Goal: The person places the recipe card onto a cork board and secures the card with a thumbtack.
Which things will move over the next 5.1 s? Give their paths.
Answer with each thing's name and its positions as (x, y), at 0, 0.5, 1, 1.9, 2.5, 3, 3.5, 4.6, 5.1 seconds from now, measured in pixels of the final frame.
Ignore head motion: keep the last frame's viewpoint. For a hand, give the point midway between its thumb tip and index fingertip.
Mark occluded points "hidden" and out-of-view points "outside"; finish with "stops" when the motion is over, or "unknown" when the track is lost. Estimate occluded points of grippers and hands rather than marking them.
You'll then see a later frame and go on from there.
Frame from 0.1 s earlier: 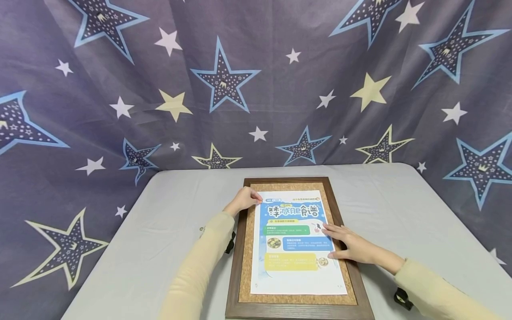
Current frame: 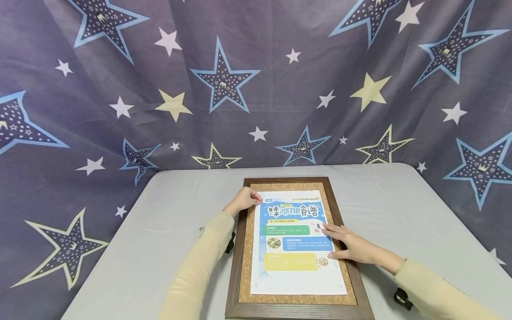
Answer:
left hand: (256, 201) (258, 201) (256, 200) (256, 199) (257, 200) (251, 202) (245, 205) (227, 222) (221, 233)

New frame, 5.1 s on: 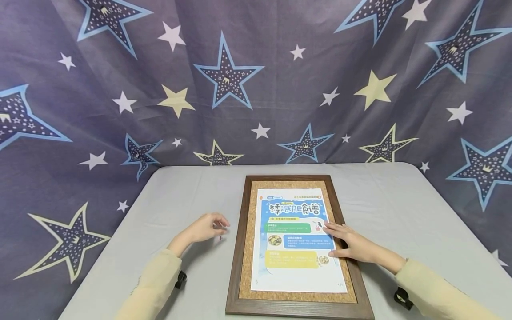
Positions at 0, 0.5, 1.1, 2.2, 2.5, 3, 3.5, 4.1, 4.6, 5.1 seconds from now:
pink thumbtack: (220, 237) (220, 237) (220, 237) (220, 237) (220, 239) (227, 238) (237, 239) (252, 242) (264, 248) (277, 253)
left hand: (223, 229) (218, 235) (218, 237) (217, 239) (218, 239) (223, 238) (234, 238) (249, 242) (261, 247) (273, 254)

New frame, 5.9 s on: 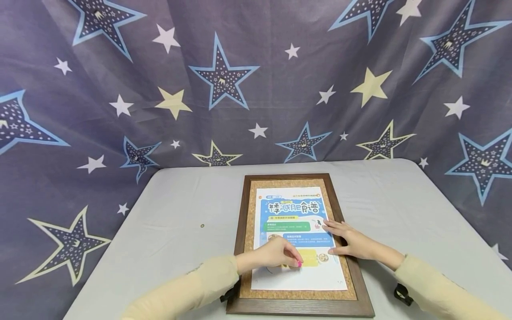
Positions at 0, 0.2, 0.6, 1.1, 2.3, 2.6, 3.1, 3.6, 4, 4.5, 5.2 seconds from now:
pink thumbtack: (298, 264) (302, 266) (313, 271) (326, 276) (335, 281) stops
left hand: (295, 264) (299, 265) (308, 270) (320, 275) (330, 278) stops

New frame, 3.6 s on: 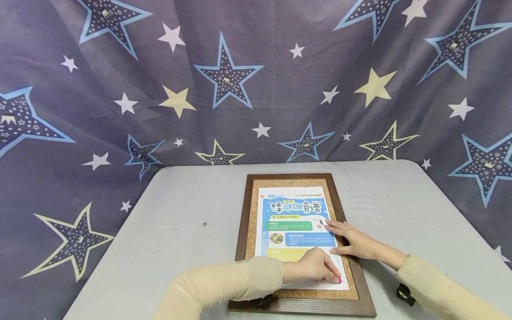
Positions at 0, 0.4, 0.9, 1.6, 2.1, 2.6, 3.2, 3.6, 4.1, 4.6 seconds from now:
left hand: (333, 278) (335, 278) (333, 278) (333, 278) (333, 279) (333, 278) (323, 274) (310, 268) (288, 250) (260, 233)

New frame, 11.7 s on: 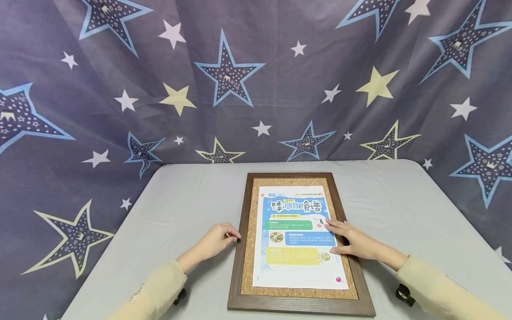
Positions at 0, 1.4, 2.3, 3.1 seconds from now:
dark metal thumbtack: (238, 239) (254, 270) (257, 279) (258, 279)
left hand: (233, 237) (250, 268) (252, 276) (253, 276)

